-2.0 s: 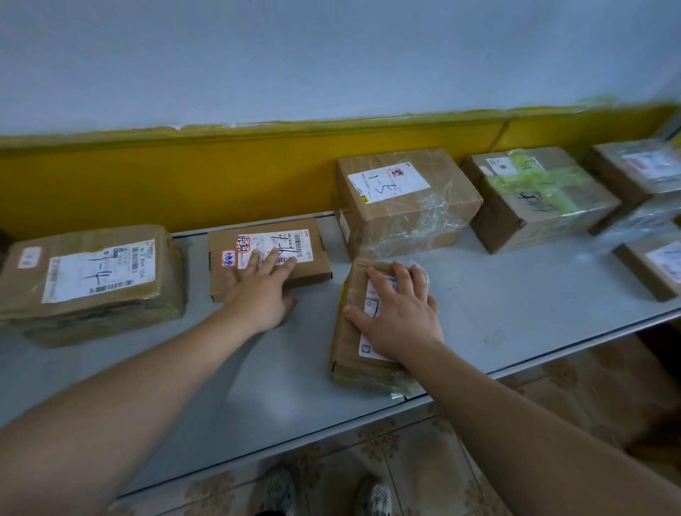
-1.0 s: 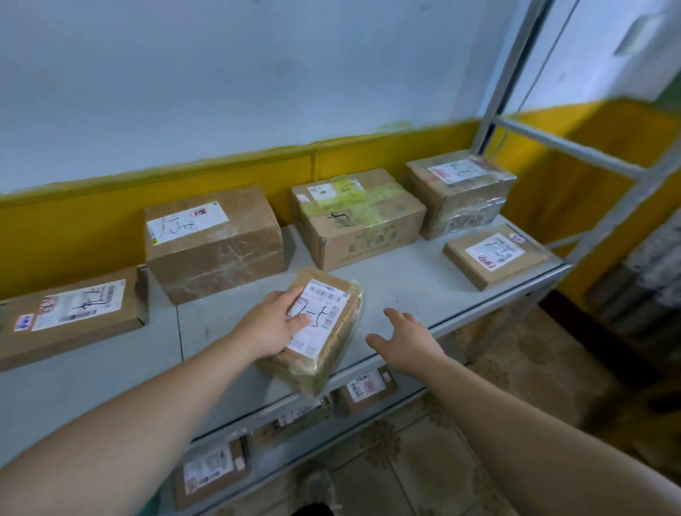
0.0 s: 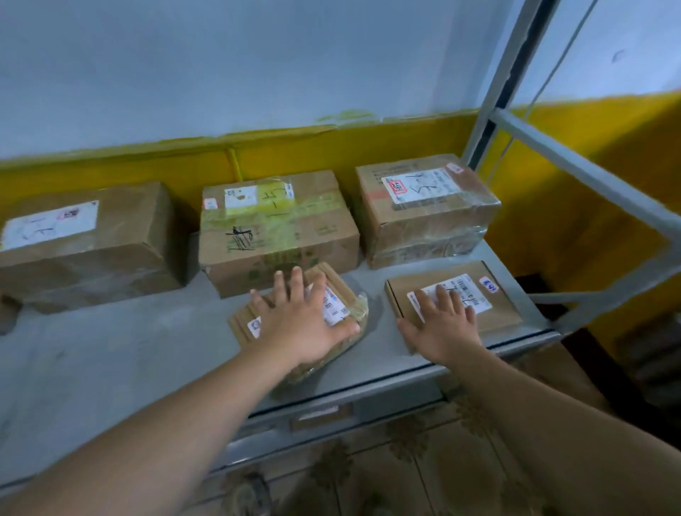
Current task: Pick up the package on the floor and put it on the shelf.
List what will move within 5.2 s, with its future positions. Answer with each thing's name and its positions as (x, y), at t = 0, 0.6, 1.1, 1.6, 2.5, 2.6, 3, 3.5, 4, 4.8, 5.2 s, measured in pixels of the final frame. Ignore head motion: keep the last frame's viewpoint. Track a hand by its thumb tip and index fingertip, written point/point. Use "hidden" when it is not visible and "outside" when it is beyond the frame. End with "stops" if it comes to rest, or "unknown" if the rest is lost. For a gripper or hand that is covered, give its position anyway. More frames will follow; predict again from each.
small yellow-taped cardboard box marked 1-5: (300, 322) (317, 339) (323, 336) (335, 349) hidden hidden hidden hidden hidden hidden hidden
left hand: (356, 322)/(319, 269) (361, 368)/(347, 288) (364, 362)/(350, 285) (313, 337)/(296, 274) unknown
right hand: (397, 316)/(417, 285) (400, 317)/(417, 286) (400, 319)/(418, 288) (368, 269)/(394, 238) unknown

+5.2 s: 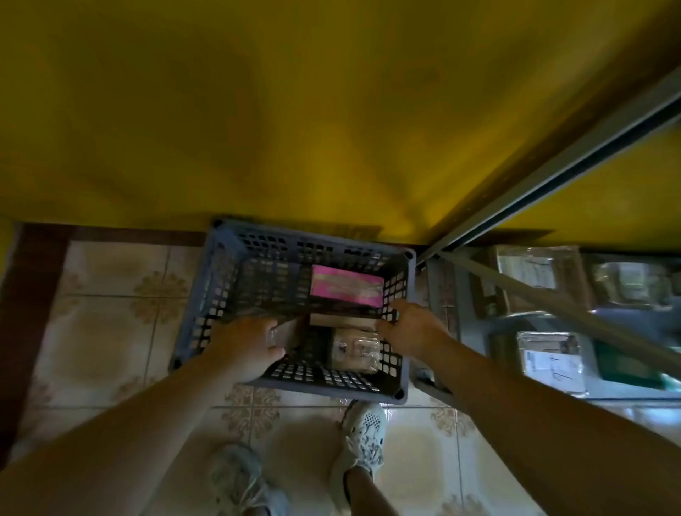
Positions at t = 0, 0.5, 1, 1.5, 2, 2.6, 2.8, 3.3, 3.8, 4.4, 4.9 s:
flat brown cardboard box marked 1-4: (344, 321) (344, 321) (344, 321) (345, 321) (348, 310) (321, 295) (301, 281) (124, 177) hidden hidden hidden
small clear-taped cardboard box marked 1-4: (355, 350) (355, 350) (355, 350) (355, 350) (353, 352) (345, 333) (341, 326) (351, 344) hidden hidden hidden
left hand: (287, 344)/(276, 321) (295, 337)/(288, 322) (314, 335)/(312, 317) (315, 332)/(320, 311) (320, 315)/(322, 300) (296, 305)/(289, 289) (270, 301)/(263, 287) (58, 276)/(4, 214) unknown
right hand: (374, 320)/(382, 309) (346, 323)/(354, 316) (343, 337)/(349, 327) (344, 337)/(352, 324) (345, 346)/(350, 323) (337, 355)/(354, 305) (342, 339)/(377, 291) (385, 372)/(521, 275) unknown

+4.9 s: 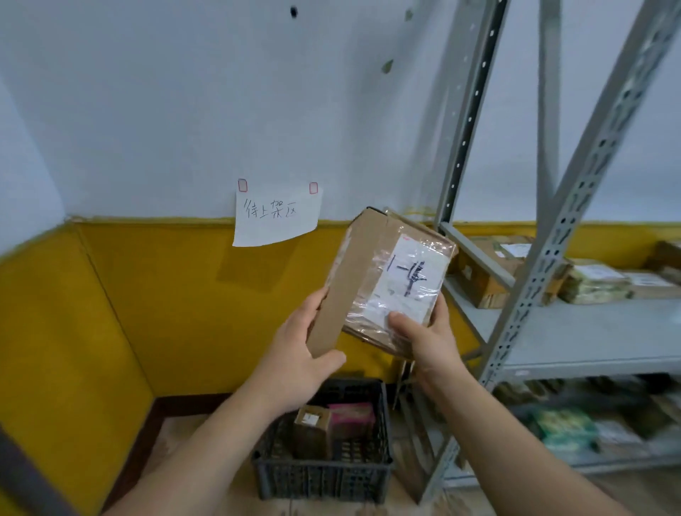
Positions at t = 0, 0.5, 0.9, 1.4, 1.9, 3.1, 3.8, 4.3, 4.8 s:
flat brown cardboard box marked 1-4: (343, 282) (518, 324) outside outside outside outside outside (582, 331) (551, 336)
small clear-taped cardboard box marked 1-4: (402, 282) (586, 306) outside outside outside outside outside (633, 322) (629, 322)
left hand: (351, 345)/(332, 281) (564, 344)/(493, 281) outside outside outside outside outside/(656, 298) (567, 331)/(537, 309) (541, 336)/(519, 321)
right hand: (387, 318)/(414, 282) (566, 345)/(600, 294) outside outside outside outside outside (639, 329)/(628, 312) (626, 325)/(616, 300)

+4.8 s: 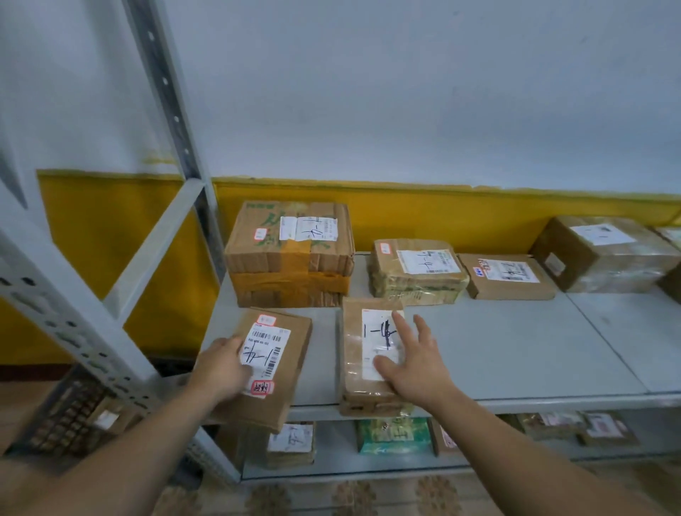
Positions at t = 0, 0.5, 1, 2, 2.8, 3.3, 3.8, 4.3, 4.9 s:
flat brown cardboard box marked 1-4: (264, 367) (256, 359) (274, 362) (270, 358) (267, 358) (264, 357) (264, 355) (277, 348) (277, 348)
small clear-taped cardboard box marked 1-4: (375, 354) (375, 346) (381, 344) (406, 352) (406, 354) (403, 351) (401, 345) (393, 327) (393, 327)
left hand: (255, 363)/(249, 335) (292, 403)/(285, 347) (271, 406)/(279, 342) (274, 393)/(285, 325) (277, 399)/(293, 335) (294, 394)/(292, 335) (299, 386)/(290, 333) (272, 396)/(252, 343) outside
right hand: (377, 357)/(391, 314) (371, 342)/(382, 314) (374, 346)/(387, 315) (366, 322)/(390, 297) (374, 332)/(399, 303) (372, 331)/(391, 301) (382, 329)/(399, 299) (310, 328)/(324, 297) outside

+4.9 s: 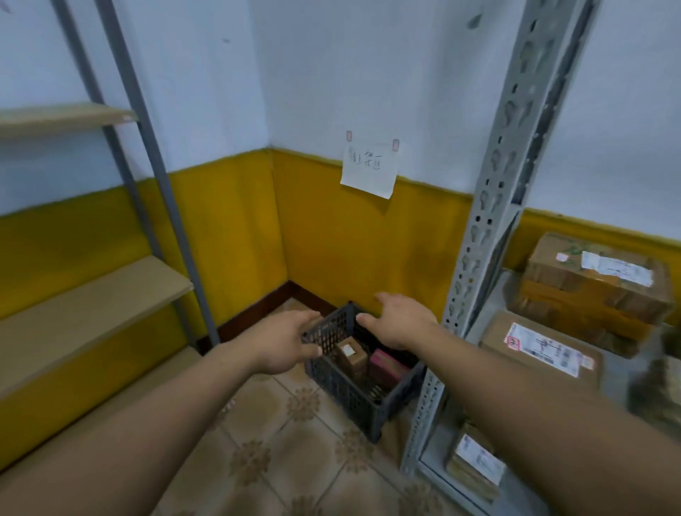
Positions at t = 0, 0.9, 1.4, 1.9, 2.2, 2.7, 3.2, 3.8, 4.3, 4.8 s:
long clear-taped cardboard box marked 1-4: (351, 357) (351, 357) (351, 357) (351, 357) (351, 357) (346, 347) (340, 287) (329, 216) (292, 179) (285, 198)
left hand: (324, 347)/(319, 306) (310, 269)/(311, 259) (316, 274)/(321, 275) (333, 314)/(333, 316) (345, 336)/(344, 335) (345, 329)/(344, 332) (328, 280)/(334, 275) (302, 222)/(311, 205) (279, 192)/(282, 162) (269, 203)/(281, 173)
right hand: (354, 312)/(375, 294) (344, 257)/(361, 256) (358, 284)/(368, 294) (368, 324)/(367, 328) (364, 344)/(362, 348) (359, 346)/(356, 349) (342, 294)/(350, 291) (339, 221)/(364, 219) (300, 185)/(331, 172) (298, 209)/(336, 196)

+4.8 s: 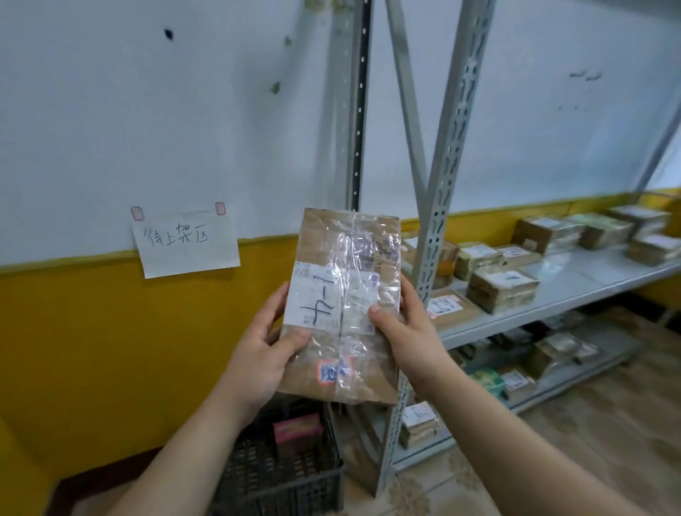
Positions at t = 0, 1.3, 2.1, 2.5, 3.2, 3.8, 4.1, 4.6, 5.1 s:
long clear-taped cardboard box marked 1-4: (343, 305) outside (621, 257) (576, 263) (561, 274) (558, 271) (558, 270) (562, 273) (562, 274)
left hand: (306, 329)/(292, 281) (650, 284)/(650, 258) (608, 257)/(589, 244) (571, 261)/(556, 250) (550, 264)/(541, 259) (576, 278)/(549, 259) (570, 259)/(537, 253) (577, 270)/(548, 257) (574, 269)/(548, 256)
right hand: (369, 308)/(390, 270) outside (653, 265)/(647, 261) (600, 261)/(596, 260) (581, 283)/(570, 276) (580, 280)/(573, 270) (579, 280)/(572, 270) (580, 282)/(570, 271) (586, 281)/(570, 272)

